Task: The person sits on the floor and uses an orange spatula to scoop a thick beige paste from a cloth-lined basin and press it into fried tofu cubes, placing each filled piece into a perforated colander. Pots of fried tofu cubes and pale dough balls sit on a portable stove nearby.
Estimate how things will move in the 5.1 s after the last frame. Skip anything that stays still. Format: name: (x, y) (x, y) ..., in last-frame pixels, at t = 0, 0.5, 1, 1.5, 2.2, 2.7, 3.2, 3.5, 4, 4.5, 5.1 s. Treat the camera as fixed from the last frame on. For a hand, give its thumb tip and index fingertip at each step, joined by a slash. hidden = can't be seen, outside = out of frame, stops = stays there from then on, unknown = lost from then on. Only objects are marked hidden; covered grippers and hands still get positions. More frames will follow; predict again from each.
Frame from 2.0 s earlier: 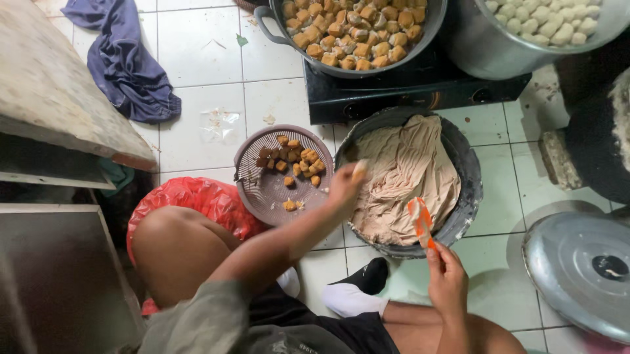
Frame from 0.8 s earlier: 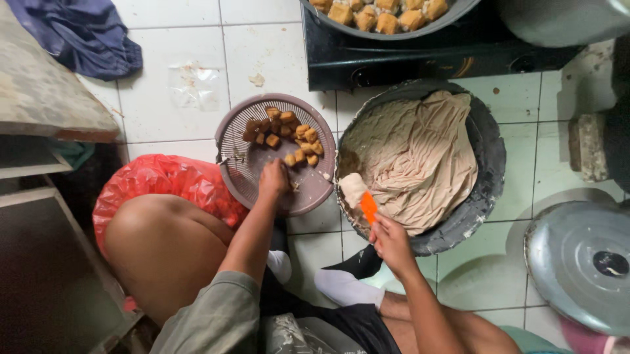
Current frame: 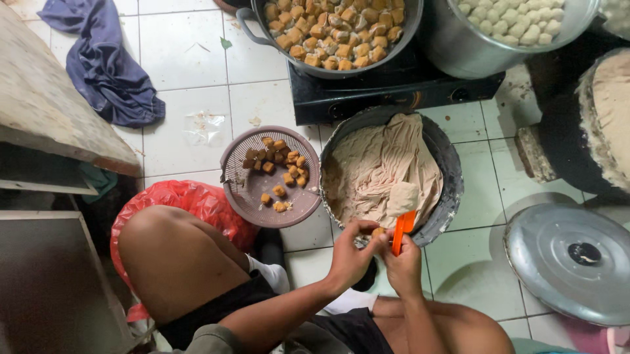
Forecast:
orange spatula: (405, 223) (413, 220) (390, 221) (403, 215) (386, 217) (400, 211) (385, 213) (358, 206) (346, 220) (398, 207) (403, 205)
fried tofu cube: (379, 234) (383, 237) (370, 196) (377, 198) (363, 200) (361, 182) hidden hidden hidden hidden hidden
fried tofu cube: hidden hidden hidden hidden hidden hidden hidden hidden hidden (361, 206) (378, 219)
left hand: (377, 233)/(375, 226) (371, 237)/(376, 226) (366, 203)/(366, 198) (378, 211)/(375, 192) (364, 205)/(364, 189) (371, 184)/(369, 176) (314, 95)/(313, 88) (288, 183)/(279, 172) (297, 193)/(289, 188) (348, 204)/(363, 204) (376, 223)/(378, 218)
right hand: (382, 235)/(381, 236) (388, 236)/(389, 234) (389, 231)/(373, 227) (407, 230)/(412, 217) (395, 236)/(399, 223) (402, 231)/(398, 225) (387, 231)/(384, 236) (365, 223)/(365, 217) (356, 240)/(352, 230) (374, 224)/(378, 221) (386, 224)/(382, 222)

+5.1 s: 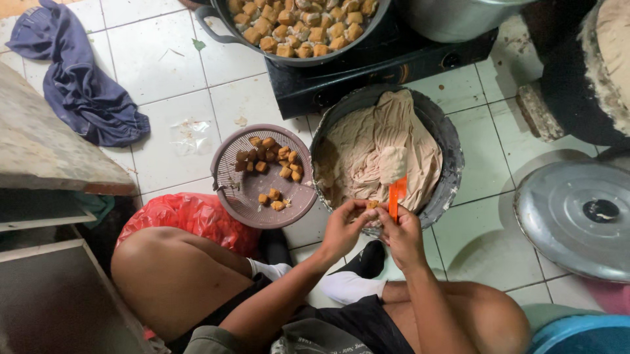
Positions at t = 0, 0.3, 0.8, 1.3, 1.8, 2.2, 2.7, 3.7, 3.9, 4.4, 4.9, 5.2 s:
orange spatula: (397, 189) (401, 187) (380, 194) (393, 192) (374, 200) (386, 187) (393, 191) (351, 204) (377, 197) (418, 192) (401, 203) (398, 197)
fried tofu cube: (373, 206) (372, 211) (352, 181) (357, 183) (340, 185) (340, 167) hidden hidden hidden hidden hidden hidden
fried tofu cube: hidden hidden hidden hidden hidden hidden hidden hidden (302, 169) (383, 216) (374, 182) (373, 190)
left hand: (372, 210)/(373, 205) (360, 206)/(368, 204) (352, 181)/(354, 177) (360, 200)/(360, 171) (347, 186)/(347, 166) (340, 178)/(339, 158) (312, 41)/(297, 23) (268, 182)/(263, 178) (301, 170)/(300, 163) (374, 211)/(377, 203) (370, 189)/(375, 187) (367, 194)/(381, 189)
right hand: (381, 210)/(377, 209) (387, 207)/(384, 210) (386, 208)/(367, 209) (403, 208)/(403, 192) (390, 217)/(392, 200) (398, 210)/(390, 204) (399, 210)/(386, 211) (357, 222)/(354, 210) (374, 215)/(371, 214) (399, 210)/(396, 213) (407, 214)/(386, 213) (408, 213)/(403, 206)

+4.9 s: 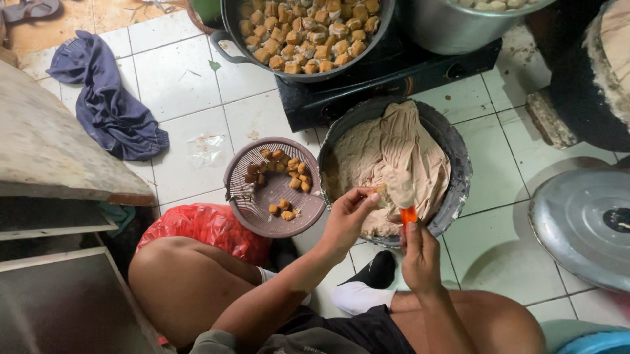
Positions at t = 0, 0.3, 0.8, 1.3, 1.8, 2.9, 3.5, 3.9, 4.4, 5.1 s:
orange spatula: (407, 212) (403, 206) (424, 203) (398, 204) (410, 206) (351, 218) (404, 213) (416, 214) (406, 210) (412, 209)
fried tofu cube: (379, 192) (377, 199) (375, 181) (367, 183) (345, 175) hidden hidden hidden hidden hidden
fried tofu cube: hidden hidden hidden hidden hidden hidden (352, 199) (388, 225) (369, 233) (348, 216)
left hand: (375, 198)/(381, 196) (371, 203)/(385, 198) (383, 199)/(379, 172) (375, 179)/(364, 149) (354, 180)/(350, 171) (305, 171)/(293, 175) (343, 201)/(351, 199) (379, 237)/(377, 219) (373, 233)/(368, 225) (363, 212)/(364, 211)
right hand: (412, 223)/(392, 222) (412, 222)/(408, 215) (436, 218)/(438, 208) (409, 224)/(400, 216) (414, 218)/(398, 218) (359, 226)/(354, 220) (384, 233)/(386, 228) (389, 232)/(389, 231) (381, 230)/(382, 224) (391, 229)/(390, 226)

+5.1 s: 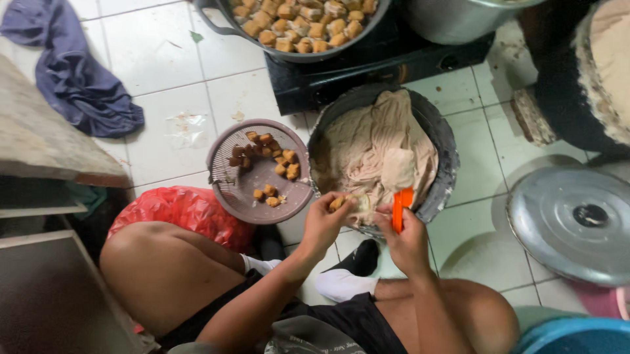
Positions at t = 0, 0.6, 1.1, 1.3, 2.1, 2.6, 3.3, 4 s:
orange spatula: (403, 199) (404, 193) (390, 200) (409, 193) (364, 211) (340, 216) (387, 201) (396, 199)
fried tofu cube: (338, 204) (357, 194) (348, 183) (329, 166) hidden hidden hidden hidden
fried tofu cube: hidden hidden hidden hidden hidden hidden (329, 190) (361, 204)
left hand: (353, 200)/(354, 199) (363, 213)/(367, 172) (354, 196)/(350, 178) (336, 178)/(333, 173) (261, 152)/(256, 148) (236, 178)/(230, 161) (328, 191)/(334, 189) (361, 212)/(364, 195)
right hand: (381, 218)/(379, 215) (407, 209)/(410, 191) (404, 217)/(407, 200) (413, 211)/(417, 199) (376, 222)/(374, 217) (348, 223)/(347, 222) (370, 213)/(373, 212) (376, 213)/(372, 212)

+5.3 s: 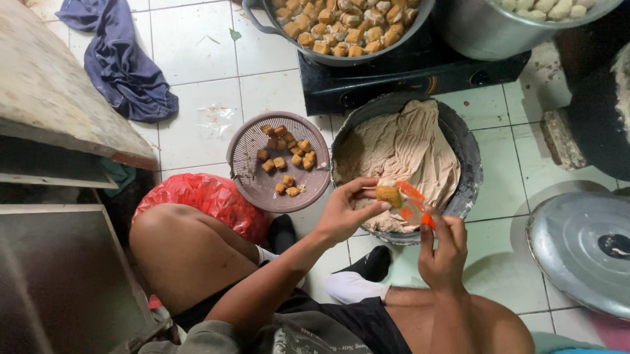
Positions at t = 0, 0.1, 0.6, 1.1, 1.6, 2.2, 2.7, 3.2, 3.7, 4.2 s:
orange spatula: (416, 206) (413, 205) (426, 195) (381, 217) (360, 227) (385, 209) (414, 217) (416, 210) (410, 207) (416, 201)
fried tofu cube: (388, 195) (382, 190) (368, 58) hidden hidden hidden hidden hidden hidden hidden
fried tofu cube: hidden hidden hidden hidden hidden (343, 189) (390, 227) (381, 222) (386, 184) (390, 192)
left hand: (387, 208)/(385, 183) (380, 201)/(380, 180) (354, 74)/(345, 64) (276, 166)/(267, 158) (281, 186)/(282, 168) (342, 195)/(339, 182) (387, 227)/(385, 223) (378, 222)/(381, 220) (380, 188)/(379, 181) (386, 205)/(380, 169)
right hand: (424, 223)/(428, 206) (422, 225)/(426, 207) (429, 218)/(427, 207) (390, 228)/(387, 219) (369, 236)/(368, 237) (378, 222)/(376, 225) (385, 236)/(392, 229) (396, 222)/(392, 226) (408, 220)/(390, 219) (419, 217)/(424, 202)

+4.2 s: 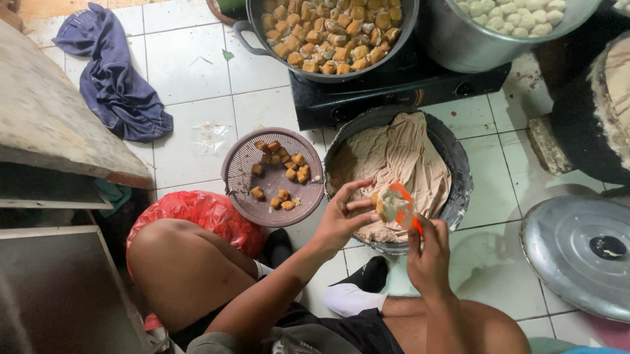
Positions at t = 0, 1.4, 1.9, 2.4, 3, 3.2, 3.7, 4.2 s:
orange spatula: (408, 212) (361, 215) (343, 215) (399, 215) (418, 219) (402, 218) (417, 208) (422, 206)
fried tofu cube: (258, 193) hidden hidden hidden (375, 221) (360, 192) (374, 192) (381, 191)
left hand: (378, 218)/(371, 182) (266, 206)/(260, 190) (272, 211)/(268, 205) (369, 214)/(370, 207) (386, 217)/(390, 219) (371, 190)/(373, 187) (382, 207)/(369, 162) (377, 207)/(379, 170)
right hand: (411, 228)/(415, 213) (372, 231)/(369, 223) (346, 224)/(345, 213) (384, 223)/(385, 221) (403, 227)/(401, 224) (411, 224)/(390, 227) (421, 224)/(424, 217) (424, 223)/(429, 216)

